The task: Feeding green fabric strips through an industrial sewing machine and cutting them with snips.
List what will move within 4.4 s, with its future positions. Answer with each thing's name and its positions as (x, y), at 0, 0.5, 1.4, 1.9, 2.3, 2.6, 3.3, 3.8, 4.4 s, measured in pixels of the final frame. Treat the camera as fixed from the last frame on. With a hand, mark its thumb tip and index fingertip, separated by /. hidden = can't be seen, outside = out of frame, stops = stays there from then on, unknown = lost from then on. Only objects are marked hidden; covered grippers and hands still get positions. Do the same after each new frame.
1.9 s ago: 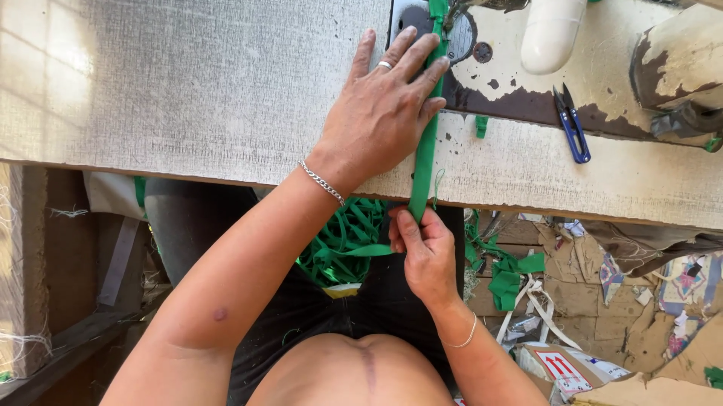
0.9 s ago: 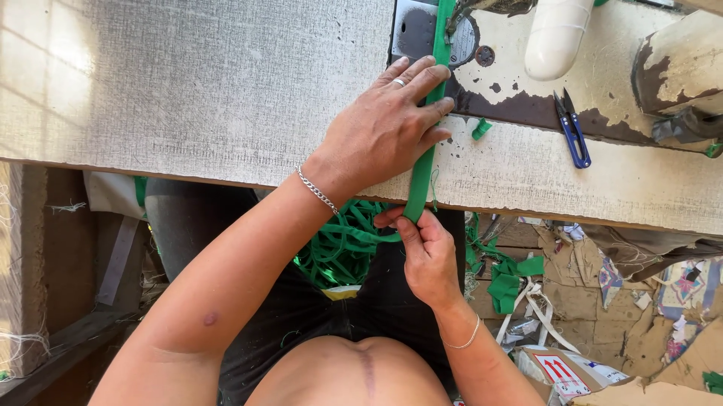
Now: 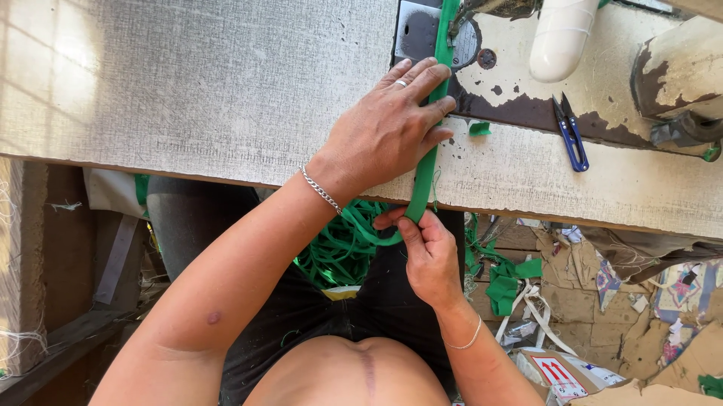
long green fabric strip: (425, 174) (423, 176) (341, 223) (420, 172) (427, 178) (414, 173) (414, 171) (405, 171) (415, 166)
left hand: (452, 132)/(452, 104) (452, 134)/(451, 103) (400, 124)/(392, 120) (421, 128)/(411, 125) (452, 144)/(458, 113) (443, 136)/(444, 106) (442, 129)/(443, 102) (445, 127)/(444, 87) (444, 116)/(433, 67)

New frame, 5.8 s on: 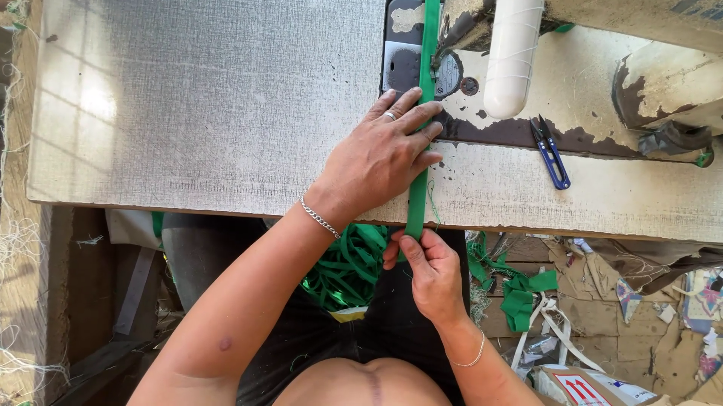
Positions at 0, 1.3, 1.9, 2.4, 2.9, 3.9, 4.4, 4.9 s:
left hand: (445, 157)/(442, 126) (446, 159)/(443, 126) (446, 160)/(444, 126) (446, 159)/(443, 126) (445, 158)/(444, 125) (446, 158)/(443, 127) (445, 153)/(443, 127) (444, 154)/(440, 97)
right hand: (405, 238)/(391, 240) (405, 237)/(392, 238) (403, 239)/(390, 239) (407, 239)/(391, 239) (405, 239)/(391, 238) (409, 236)/(391, 236) (393, 247)/(386, 240) (388, 246)/(387, 249)

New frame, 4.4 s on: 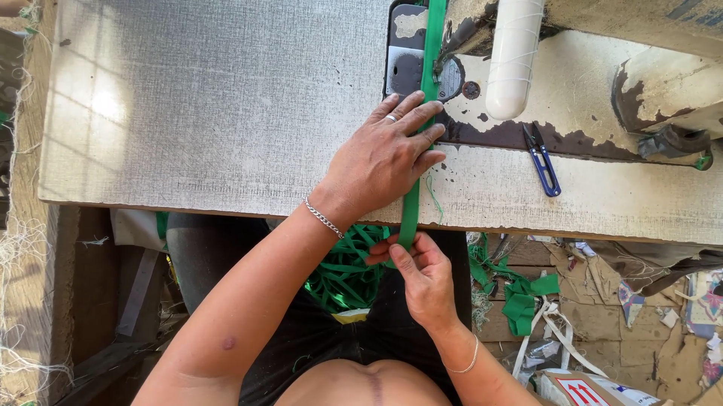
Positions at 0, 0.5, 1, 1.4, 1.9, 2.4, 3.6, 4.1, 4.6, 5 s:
long green fabric strip: (411, 203) (419, 202) (416, 200) (418, 197) (420, 190) (422, 190) (416, 49) (335, 222) (344, 194) (420, 204)
left hand: (447, 155)/(444, 129) (446, 156)/(441, 100) (437, 150)/(434, 113) (442, 139)/(436, 91) (439, 122)/(428, 79) (438, 130)/(433, 99) (428, 122)/(438, 94) (325, 177)/(338, 169) (354, 141)/(361, 115) (439, 150)/(436, 138)
right hand: (395, 248)/(388, 241) (391, 247)/(389, 249) (405, 241)/(376, 261) (401, 241)/(383, 245) (408, 236)/(394, 239) (407, 235)/(394, 241) unknown

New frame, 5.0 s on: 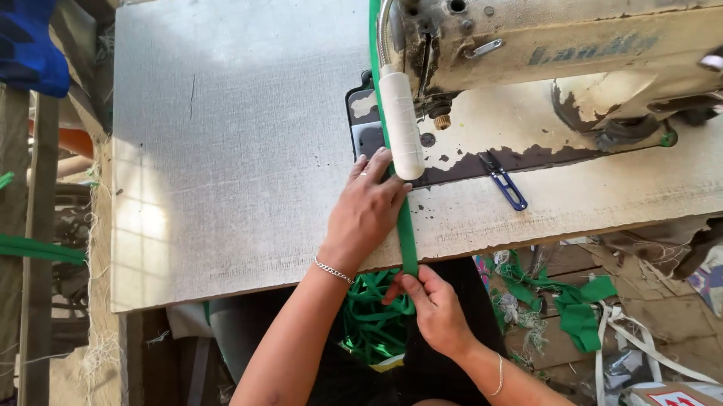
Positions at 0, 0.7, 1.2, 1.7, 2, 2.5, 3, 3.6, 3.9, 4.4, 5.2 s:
left hand: (408, 188)/(405, 179) (408, 187)/(405, 178) (407, 187)/(405, 174) (407, 186)/(408, 169) (407, 186)/(407, 169) (407, 185)/(408, 170) (395, 172)/(399, 150) (401, 177)/(396, 151) (400, 178)/(395, 154) (412, 182)/(405, 160) (410, 184)/(406, 173)
right hand: (405, 276)/(393, 283) (406, 271)/(394, 280) (403, 273)/(393, 284) (403, 276)/(394, 282) (404, 275)/(395, 285) (394, 286)/(388, 291) (394, 291)/(389, 303) (398, 288)/(387, 293) (406, 281)/(398, 282) (406, 276)/(398, 281) (405, 280)/(392, 285)

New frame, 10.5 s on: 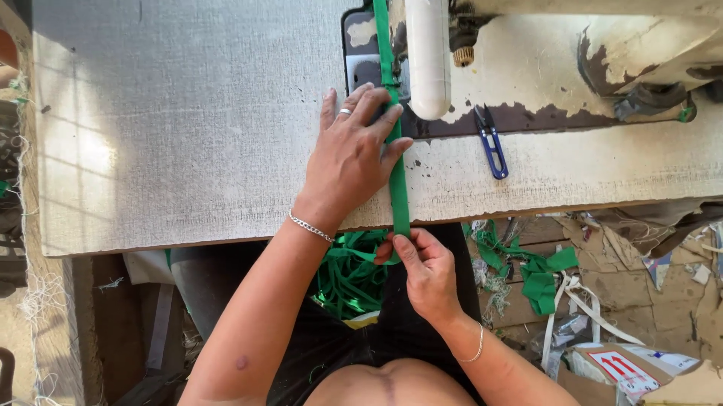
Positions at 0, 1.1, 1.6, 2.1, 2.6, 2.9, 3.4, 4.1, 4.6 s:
left hand: (409, 140)/(398, 105) (414, 144)/(405, 122) (413, 143)/(406, 120) (413, 140)/(405, 121) (413, 138)/(410, 122) (411, 140)/(404, 123) stops

